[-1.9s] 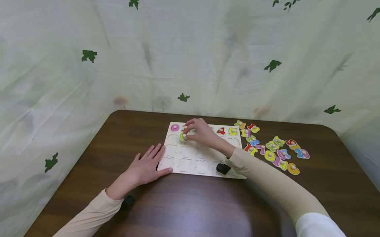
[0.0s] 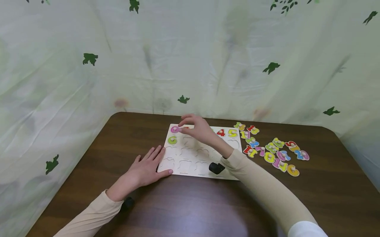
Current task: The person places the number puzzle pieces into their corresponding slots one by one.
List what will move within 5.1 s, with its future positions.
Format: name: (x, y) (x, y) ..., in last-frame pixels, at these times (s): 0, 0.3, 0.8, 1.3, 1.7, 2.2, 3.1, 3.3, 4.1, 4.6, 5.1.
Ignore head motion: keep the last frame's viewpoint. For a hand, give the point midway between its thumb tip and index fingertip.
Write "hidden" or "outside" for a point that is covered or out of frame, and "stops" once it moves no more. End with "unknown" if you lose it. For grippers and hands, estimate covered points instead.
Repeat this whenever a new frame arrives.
pink number 7 puzzle piece: (261, 151) (261, 151) (261, 151) (261, 151) (261, 151) (262, 150) (224, 142) (216, 141) (189, 140) stops
right hand: (174, 129) (189, 131) (221, 137) (249, 145) (257, 150) (257, 150) (221, 143) (213, 142) (186, 139) stops

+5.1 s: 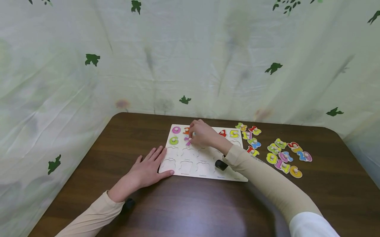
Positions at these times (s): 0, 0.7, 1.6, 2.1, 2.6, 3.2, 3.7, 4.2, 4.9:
yellow number 8 puzzle piece: (272, 158) (272, 158) (272, 158) (272, 158) (272, 158) (253, 151) (233, 146) (217, 142) (202, 142)
right hand: (184, 140) (194, 136) (245, 151) (264, 156) (266, 158) (248, 151) (229, 146) (212, 142) (197, 142)

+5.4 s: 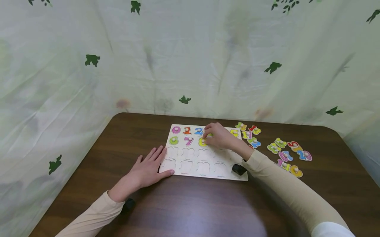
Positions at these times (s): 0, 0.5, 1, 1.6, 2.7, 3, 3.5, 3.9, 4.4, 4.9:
orange number 9 puzzle piece: (296, 171) (296, 171) (296, 171) (296, 171) (296, 169) (296, 167) (276, 155) (250, 147) (227, 142) (218, 142)
right hand: (199, 141) (216, 137) (244, 141) (276, 156) (289, 169) (290, 169) (270, 157) (245, 149) (223, 144) (214, 144)

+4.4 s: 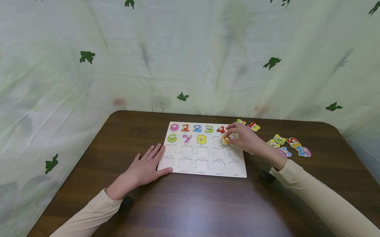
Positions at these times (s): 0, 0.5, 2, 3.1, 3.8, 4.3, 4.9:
orange number 9 puzzle piece: (226, 140) (216, 140) stops
blue and pink number 10 puzzle piece: (284, 152) (284, 152) (284, 152) (283, 150) (249, 145) (235, 142) (233, 141)
right hand: (221, 141) (212, 141) (265, 134) (277, 152) (244, 145) (231, 142) (233, 142)

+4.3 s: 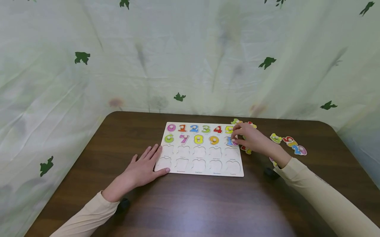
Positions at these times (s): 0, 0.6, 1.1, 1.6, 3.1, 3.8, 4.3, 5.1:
yellow and red number 11 puzzle piece: (246, 150) (246, 150) (246, 150) (247, 148) (246, 150) (220, 149) (199, 149) (169, 150)
right hand: (227, 142) (230, 142) (242, 147) (242, 149) (240, 151) (215, 150) (194, 149) (165, 148)

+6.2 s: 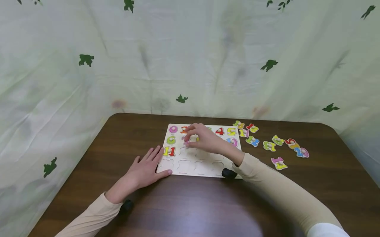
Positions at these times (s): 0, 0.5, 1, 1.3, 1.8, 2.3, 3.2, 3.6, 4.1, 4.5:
green and blue number 12 puzzle piece: (252, 141) (252, 141) (252, 141) (252, 141) (252, 141) (253, 141) (250, 141) (243, 143) (231, 146) (218, 148)
right hand: (181, 144) (202, 143) (224, 143) (235, 142) (248, 140) (249, 141) (245, 141) (239, 143) (226, 147) (213, 149)

